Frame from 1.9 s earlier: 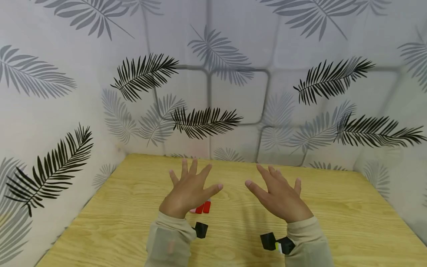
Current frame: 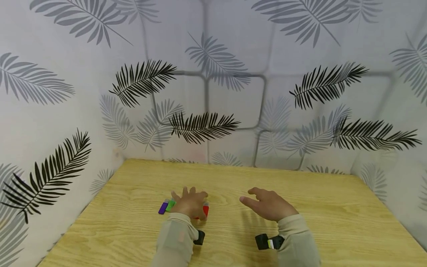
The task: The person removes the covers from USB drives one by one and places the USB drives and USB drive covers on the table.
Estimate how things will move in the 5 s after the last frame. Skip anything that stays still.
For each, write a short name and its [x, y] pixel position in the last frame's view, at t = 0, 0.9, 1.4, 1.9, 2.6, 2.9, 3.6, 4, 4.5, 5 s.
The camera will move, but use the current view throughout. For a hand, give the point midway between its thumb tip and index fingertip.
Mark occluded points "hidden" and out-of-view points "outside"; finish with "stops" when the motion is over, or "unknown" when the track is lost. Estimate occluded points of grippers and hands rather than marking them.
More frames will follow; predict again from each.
red USB drive: [206, 210] [206, 210] [206, 210] [207, 210] [209, 204] [211, 203] [211, 197] [213, 197] [217, 195] [228, 201]
clear plastic USB cover: [206, 203] [206, 203] [206, 203] [207, 204] [209, 198] [211, 197] [213, 189] [216, 188] [221, 185] hidden
left hand: [209, 201] [208, 205] [208, 206] [208, 205] [211, 200] [213, 200] [214, 193] [217, 192] [222, 188] [232, 192]
right hand: [243, 190] [241, 192] [241, 192] [241, 192] [239, 192] [240, 191] [235, 184] [227, 186] [222, 183] [225, 181]

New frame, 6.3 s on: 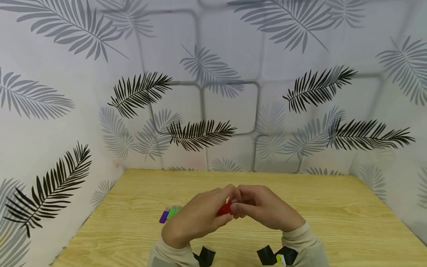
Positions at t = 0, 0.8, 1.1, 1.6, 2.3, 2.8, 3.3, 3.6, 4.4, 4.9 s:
red USB drive: [225, 208] [229, 186] [232, 185] [233, 191] [237, 185] [234, 187] [232, 188] stops
left hand: [236, 202] [235, 183] [236, 184] [236, 188] [240, 182] [237, 183] stops
right hand: [232, 201] [240, 189] [241, 182] [241, 188] [243, 182] [241, 183] [242, 185] [241, 186] [241, 182] [243, 180]

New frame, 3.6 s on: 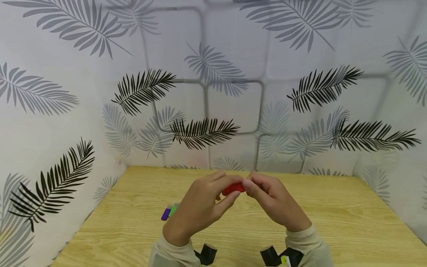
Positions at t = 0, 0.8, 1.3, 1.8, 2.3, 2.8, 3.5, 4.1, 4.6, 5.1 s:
red USB drive: [234, 188] [233, 187] [234, 187] [234, 188] [234, 188] [235, 188] [234, 189] [235, 191] [233, 192] [230, 196]
left hand: [241, 184] [238, 183] [239, 183] [239, 184] [238, 185] [237, 188] [235, 189] [235, 190] [234, 190] [230, 193]

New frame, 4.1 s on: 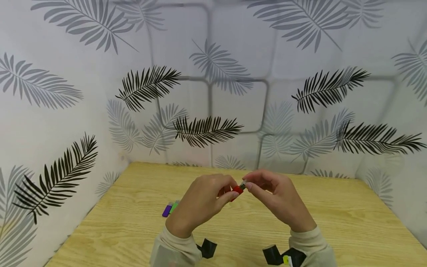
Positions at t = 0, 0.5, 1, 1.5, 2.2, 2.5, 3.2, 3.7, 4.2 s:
red USB drive: [238, 190] [236, 191] [232, 195] [224, 204] [213, 210] [212, 213] [208, 217] [209, 218] [212, 218]
clear plastic USB cover: [245, 182] [246, 182] [253, 182] [262, 181] [273, 184] hidden hidden hidden hidden
left hand: [238, 190] [236, 189] [233, 192] [226, 197] [215, 201] [213, 202] [211, 206] [210, 205] [214, 207]
right hand: [243, 179] [245, 178] [250, 178] [258, 177] [269, 181] [274, 186] [272, 192] [274, 196] [280, 201]

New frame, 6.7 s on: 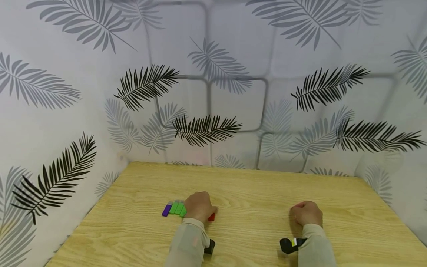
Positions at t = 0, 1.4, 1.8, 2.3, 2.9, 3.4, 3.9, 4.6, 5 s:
red USB drive: hidden [203, 216] [205, 217] [202, 210] [197, 195] [197, 188] [196, 183] [209, 180] [227, 185]
left hand: [214, 205] [205, 204] [208, 204] [204, 199] [197, 187] [198, 186] [200, 181] [216, 174] [235, 179]
right hand: [288, 204] [290, 201] [290, 201] [290, 196] [278, 179] [276, 172] [262, 169] [245, 173] [243, 175]

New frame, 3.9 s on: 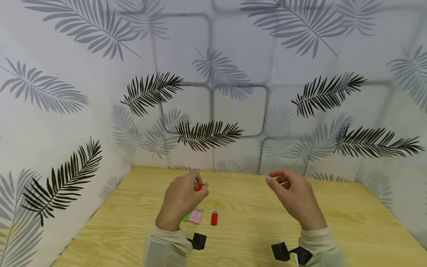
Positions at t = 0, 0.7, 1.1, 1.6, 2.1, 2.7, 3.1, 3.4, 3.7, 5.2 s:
red USB drive: [200, 186] [212, 182] [230, 187] [234, 190] [234, 189] [236, 188] [235, 188] [236, 189] [238, 192] [236, 187]
left hand: [204, 184] [220, 177] [238, 182] [243, 183] [244, 183] [246, 183] [245, 183] [245, 185] [248, 186] [245, 182]
right hand: [264, 172] [248, 176] [246, 178] [244, 181] [243, 183] [246, 185] [246, 185] [245, 186] [247, 186] [245, 181]

